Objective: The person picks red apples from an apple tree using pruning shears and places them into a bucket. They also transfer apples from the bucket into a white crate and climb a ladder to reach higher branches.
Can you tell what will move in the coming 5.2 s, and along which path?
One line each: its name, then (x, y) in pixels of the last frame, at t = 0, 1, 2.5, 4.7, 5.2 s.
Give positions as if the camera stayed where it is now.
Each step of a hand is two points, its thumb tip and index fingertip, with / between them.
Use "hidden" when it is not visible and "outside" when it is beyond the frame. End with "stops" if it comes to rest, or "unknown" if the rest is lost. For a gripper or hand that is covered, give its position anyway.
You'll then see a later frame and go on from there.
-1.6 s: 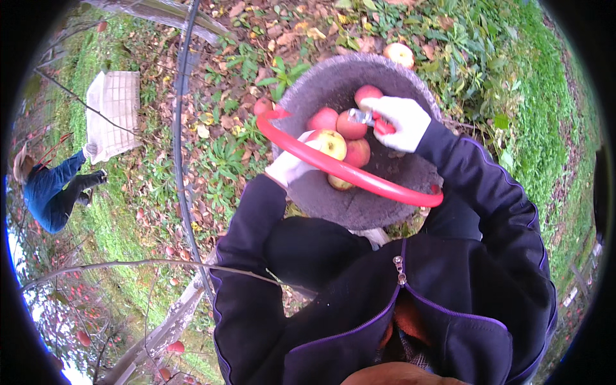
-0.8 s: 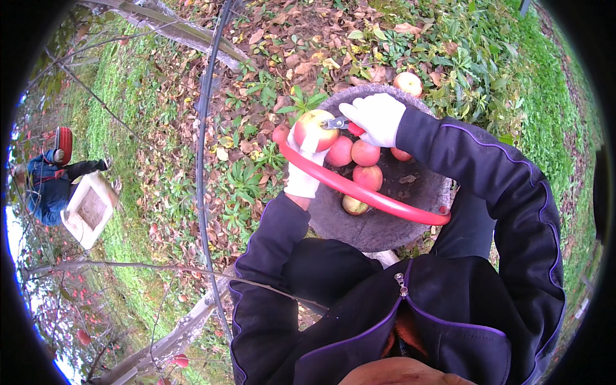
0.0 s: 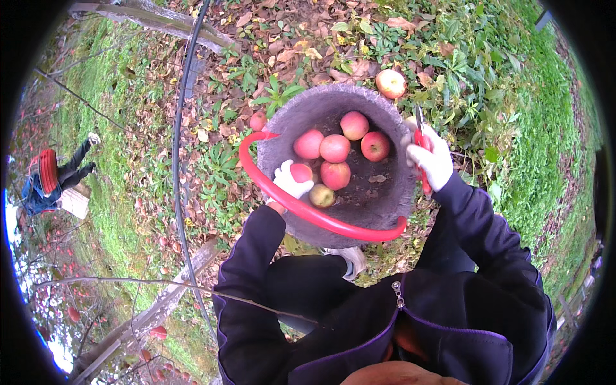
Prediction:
gray bucket with red handle: (335, 166) (404, 176) hidden hidden hidden
red-handled pruning shears: (422, 146) (469, 275) hidden hidden hidden
red and yellow apple: (300, 174) (344, 183) hidden hidden hidden
left hand: (313, 185)/(291, 160) (301, 204)/(325, 209) unknown
right hand: (410, 149)/(407, 125) (467, 265)/(460, 258) unknown

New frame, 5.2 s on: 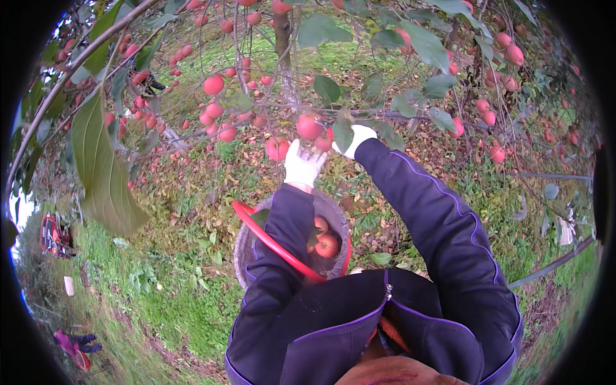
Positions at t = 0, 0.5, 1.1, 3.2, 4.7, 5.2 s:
gray bucket with red handle: (293, 241) (293, 220) (290, 216) (286, 263) (228, 314) (250, 277)
red-handled pruning shears: (331, 134) (331, 127) (330, 134) (317, 266) (200, 258) (220, 225)
red apple: (309, 126) (312, 128) (313, 138) hidden hidden hidden
left hand: (294, 141)/(304, 141) (296, 130)/(310, 128) (300, 129)/(314, 130) (275, 249)/(289, 241) (162, 264)/(169, 250) (200, 179)/(208, 174)
right hand: (332, 144)/(339, 138) (327, 132)/(331, 126) (332, 138)/(332, 129) (316, 295)/(310, 292) (197, 272)/(195, 241) (213, 241)/(221, 215)

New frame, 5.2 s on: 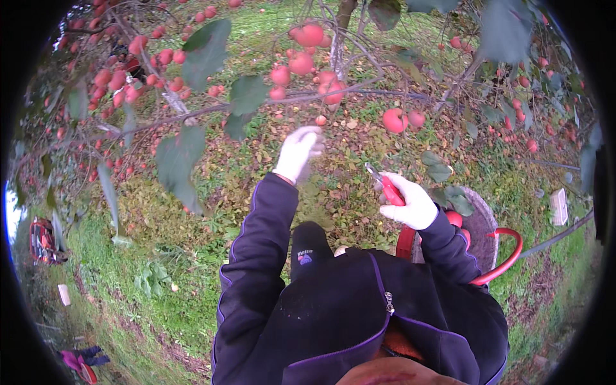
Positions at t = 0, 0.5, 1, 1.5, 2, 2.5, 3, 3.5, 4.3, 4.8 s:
gray bucket with red handle: (457, 236) (440, 186) (413, 162) (375, 133) (379, 124) (390, 127) (371, 118) (361, 100) (372, 110) (368, 108)
red-handled pruning shears: (387, 188) (373, 137) (356, 109) (327, 97) (291, 111) (304, 116) (321, 79) (305, 66) (297, 70) (296, 68)
red apple: (333, 91) (330, 91) (320, 88) (305, 86) hidden hidden hidden hidden hidden hidden
red apple: (301, 64) (301, 64) (301, 64) (301, 64) (301, 64) (301, 64) (296, 60) (285, 63) (278, 64) (277, 66)
left hand: (313, 134)/(319, 130) (317, 91)/(331, 95) (310, 90)/(325, 92) (297, 87)/(314, 91) (308, 109)/(321, 113) (301, 101)/(313, 107) (283, 63)/(298, 65) (276, 67)/(285, 69) (280, 68)/(278, 66) (273, 69)/(276, 69)
right hand: (383, 210)/(380, 176) (374, 150)/(379, 127) (360, 119)/(365, 103) (330, 100)/(333, 95) (287, 120)/(292, 113) (302, 119)/(308, 118) (320, 80)/(326, 73) (309, 70)/(314, 58) (300, 74)/(302, 67) (303, 74)/(302, 60)

